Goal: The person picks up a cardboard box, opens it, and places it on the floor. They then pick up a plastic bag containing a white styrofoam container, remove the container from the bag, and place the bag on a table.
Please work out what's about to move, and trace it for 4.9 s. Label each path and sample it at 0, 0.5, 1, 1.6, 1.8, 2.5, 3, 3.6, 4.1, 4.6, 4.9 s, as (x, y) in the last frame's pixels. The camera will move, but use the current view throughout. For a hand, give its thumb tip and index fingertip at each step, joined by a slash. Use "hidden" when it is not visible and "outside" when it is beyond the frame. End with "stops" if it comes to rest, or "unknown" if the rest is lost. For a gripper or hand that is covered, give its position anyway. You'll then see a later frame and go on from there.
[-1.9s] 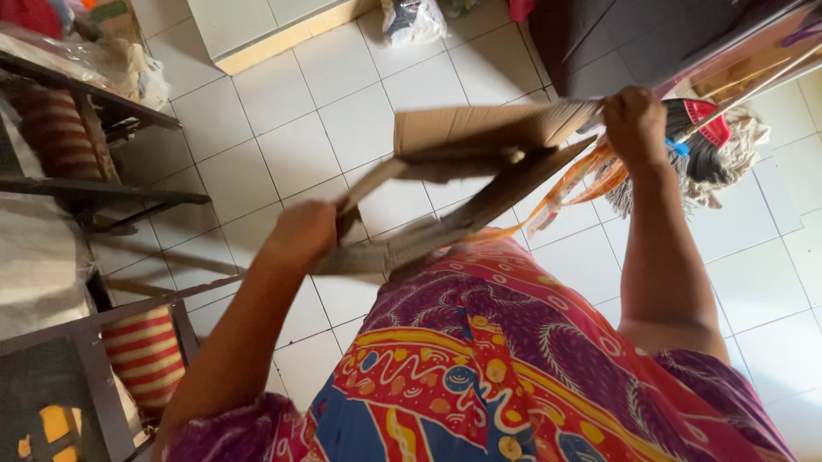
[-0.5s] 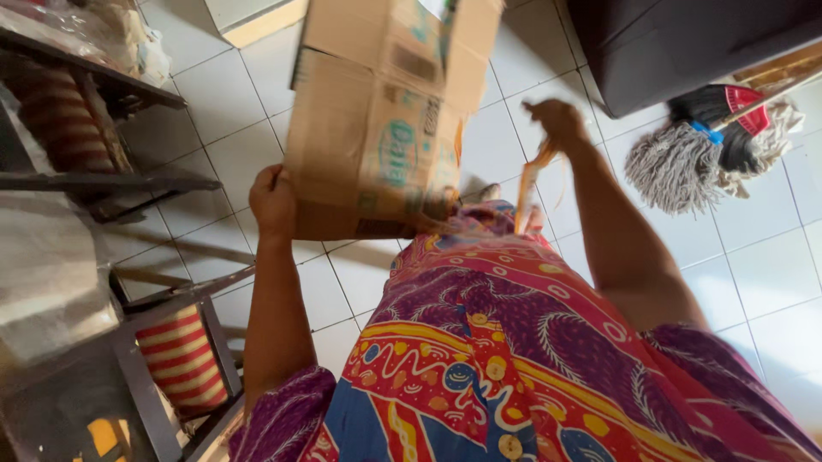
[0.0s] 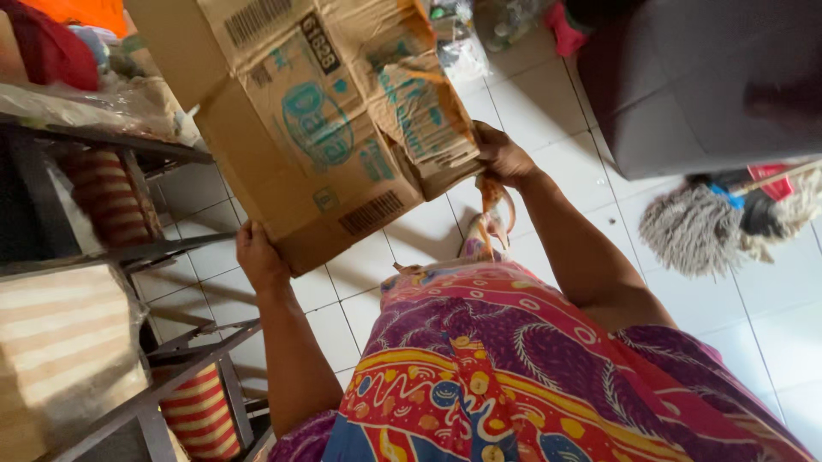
flattened Daia cardboard box: (321, 109) (297, 81) (253, 15) (293, 52) (304, 44) outside (289, 5) outside outside outside outside
orange packing tape strip: (492, 205) (490, 128) (411, 71) (450, 34) outside outside outside outside (349, 18) outside (426, 10)
left hand: (254, 222)/(257, 214) (263, 183)/(278, 169) (208, 88)/(221, 86) (269, 82)/(273, 90) (296, 68)/(300, 79) (297, 18)/(307, 31) (250, 28)/(261, 36) (264, 16)/(274, 22) (284, 0)/(288, 14) outside outside/(280, 4)
right hand: (473, 143)/(455, 136) (453, 67)/(448, 47) (407, 28)/(412, 17) outside outside outside outside (325, 11)/outside (351, 42)/(352, 10) outside (432, 4)/(434, 0)

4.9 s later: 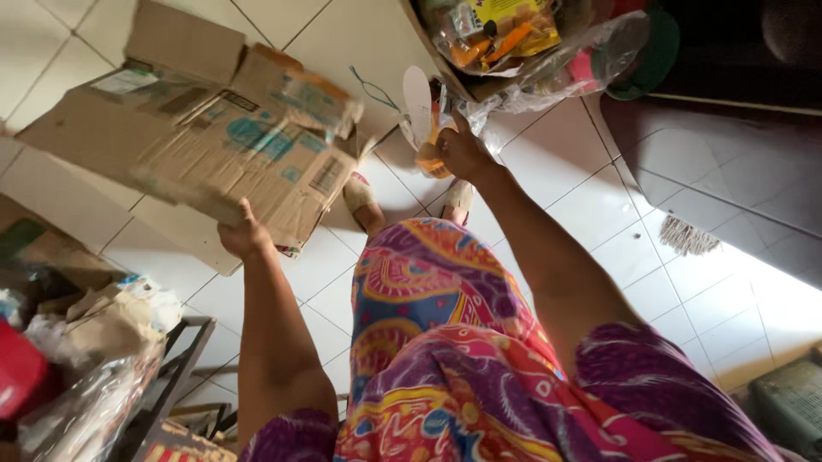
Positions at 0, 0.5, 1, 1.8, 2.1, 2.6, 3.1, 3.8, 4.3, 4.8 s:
flattened Daia cardboard box: (205, 128) (242, 103) stops
orange packing tape strip: (433, 158) (449, 197) (471, 290) hidden hidden (480, 251) hidden hidden hidden hidden
clear plastic bag of trash: (437, 113) (437, 113) (471, 200) (470, 185) (486, 140) (475, 173) (542, 223) (466, 278) (589, 316) (508, 276)
left hand: (244, 197)/(232, 209) (389, 193)/(379, 186) (435, 197)/(436, 194) (595, 277)/(570, 261) (611, 329)/(593, 320) (535, 250)/(519, 267) (614, 339)/(608, 329) (584, 343)/(575, 335) (638, 384)/(627, 365) (525, 323)/(509, 311)
right hand: (439, 147)/(439, 141) (458, 199)/(458, 189) (482, 296)/(478, 288) (528, 221)/(536, 212) (467, 188)/(472, 172) (501, 232)/(481, 219) (526, 273)/(520, 234) (509, 278)/(498, 255) (562, 415)/(577, 389) (449, 255)/(451, 242)

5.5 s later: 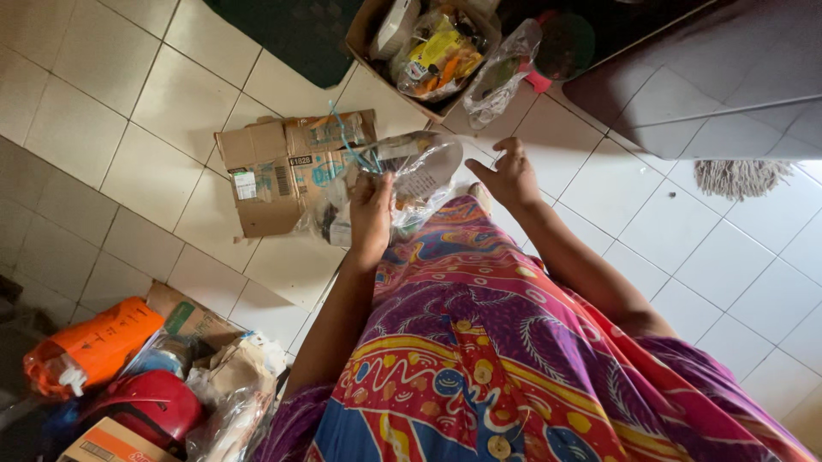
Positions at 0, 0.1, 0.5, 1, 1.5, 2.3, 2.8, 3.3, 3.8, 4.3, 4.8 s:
flattened Daia cardboard box: (293, 173) (293, 173) (293, 173) (293, 173) (293, 173) (293, 173) (297, 180) (323, 188) (501, 267) (636, 393) (736, 428)
clear plastic bag of trash: (392, 180) (393, 181) (431, 177) (445, 177) (441, 154) (446, 149) (446, 149) (446, 149) (446, 149) (446, 149) hidden
left hand: (387, 177)/(387, 187) (380, 178)/(384, 185) (385, 196)/(369, 193) (426, 202)/(409, 199) (431, 179)/(411, 177) (370, 219)/(380, 220) (335, 215)/(335, 213) (311, 328)/(299, 304) (453, 331)/(449, 312) (688, 416)/(686, 395) outside
right hand: (474, 167)/(496, 154) (467, 172)/(478, 165) (480, 140)/(480, 139) (499, 165)/(490, 160) (472, 138)/(467, 114) (470, 184)/(480, 158) (458, 196)/(454, 193) (517, 169)/(476, 185) (648, 339)/(636, 313) outside outside

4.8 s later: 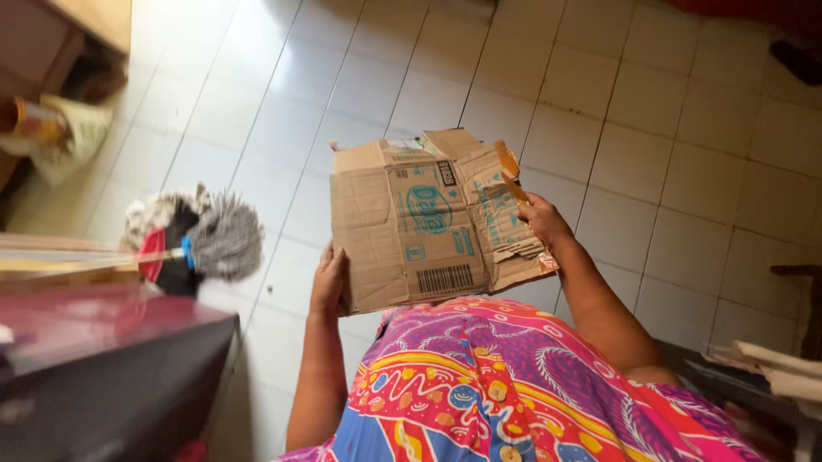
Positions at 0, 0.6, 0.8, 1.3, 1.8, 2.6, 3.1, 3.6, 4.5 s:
flattened Daia cardboard box: (434, 221) (498, 117) (495, 97) (422, 4) outside outside stops
left hand: (339, 247)/(339, 233) (410, 76)/(413, 78) (415, 41)/(418, 44) outside outside outside outside outside outside
right hand: (519, 207)/(513, 196) (578, 74)/(574, 83) (574, 18)/(572, 24) outside outside outside outside outside outside

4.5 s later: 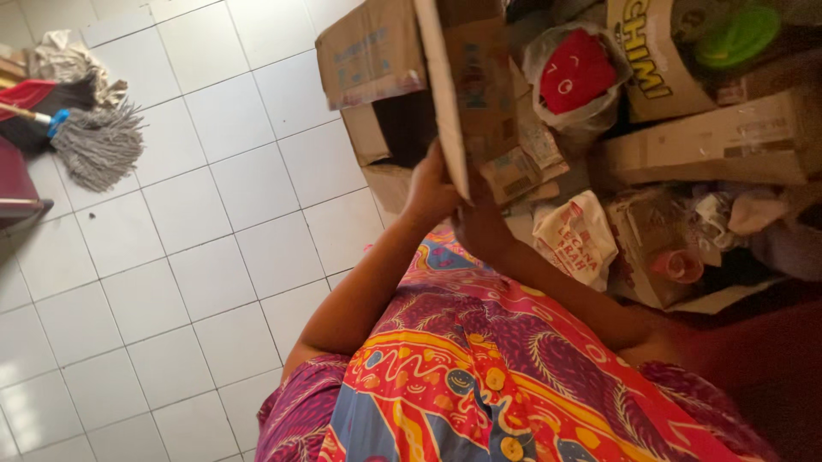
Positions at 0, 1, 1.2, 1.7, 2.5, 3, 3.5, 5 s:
small So Klin cardboard box: (417, 103) (259, 263) (257, 258) (260, 247) (193, 360) (173, 406) (89, 410) outside
left hand: (478, 171)/(459, 139) (220, 322)/(251, 278) (226, 319)/(255, 277) (244, 305)/(264, 275) (220, 363)/(225, 350) (167, 412)/(179, 397) (80, 403)/(100, 389) outside
right hand: (450, 213)/(449, 189) (304, 249)/(277, 235) (306, 239)/(277, 220) (303, 257)/(270, 243) (193, 349)/(198, 343) (143, 378)/(146, 371) (76, 367)/(88, 349) outside

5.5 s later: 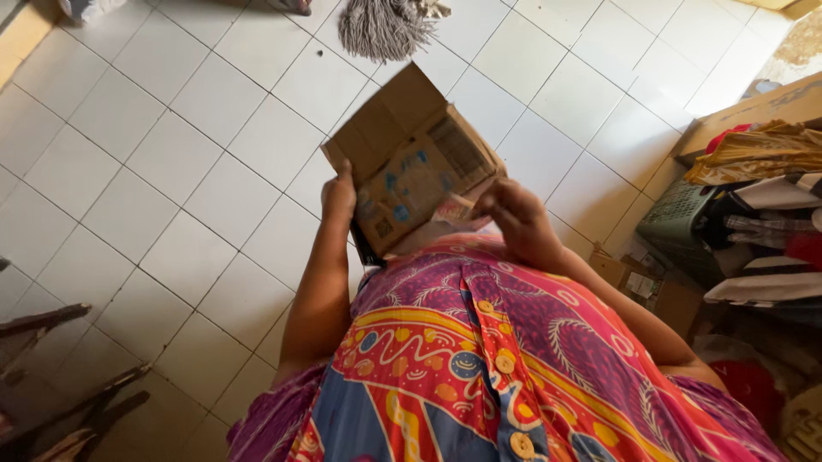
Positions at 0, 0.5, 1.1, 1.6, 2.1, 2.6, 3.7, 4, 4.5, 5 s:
small So Klin cardboard box: (414, 173) (411, 148) (410, 137) (423, 125) (431, 124) (433, 141) (456, 156) (446, 152) (421, 150) (435, 143)
left hand: (348, 154)/(351, 173) (307, 141)/(330, 138) (294, 153)/(323, 148) (312, 168)/(333, 159) (323, 157)/(275, 160) (444, 168)/(434, 169) (450, 171)/(449, 153) (445, 161)/(433, 143) (472, 158)/(448, 140) (452, 171)/(439, 136)
right hand: (487, 203)/(484, 207) (618, 136)/(606, 151) (749, 76)/(723, 61) (459, 143)/(495, 103) (483, 119)/(487, 119) (446, 157)/(455, 161) (450, 161)/(458, 155) (494, 179)/(509, 133) (503, 151)/(509, 137) (521, 144)/(523, 137)

